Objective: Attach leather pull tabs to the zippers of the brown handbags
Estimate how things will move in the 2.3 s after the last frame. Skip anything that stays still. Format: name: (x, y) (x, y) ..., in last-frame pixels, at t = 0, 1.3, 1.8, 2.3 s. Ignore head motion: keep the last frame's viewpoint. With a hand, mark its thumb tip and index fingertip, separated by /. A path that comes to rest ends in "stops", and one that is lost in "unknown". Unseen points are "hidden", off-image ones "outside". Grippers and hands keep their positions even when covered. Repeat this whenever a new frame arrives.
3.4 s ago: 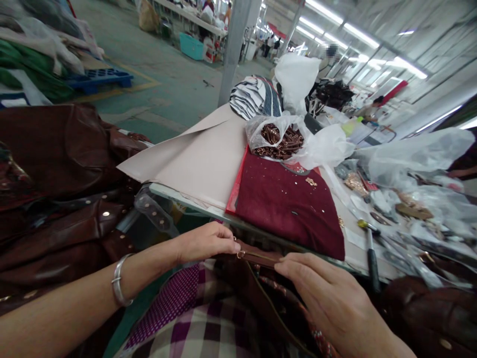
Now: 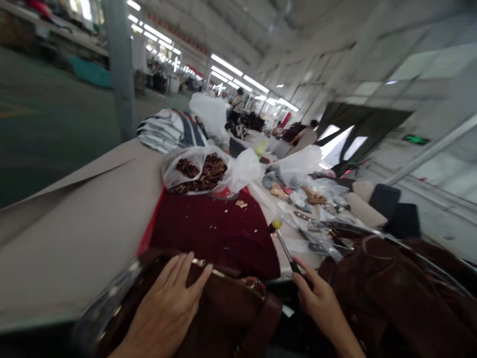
brown leather handbag with gold zipper: (212, 310) (200, 321) hidden hidden
small hammer with yellow tip and black grip: (288, 255) (297, 244) (295, 238) hidden
left hand: (195, 299)/(212, 274) (178, 312)/(200, 285) unknown
right hand: (296, 279)/(294, 264) (301, 260)/(302, 248) (275, 233)/(271, 236) (268, 242)/(270, 248)

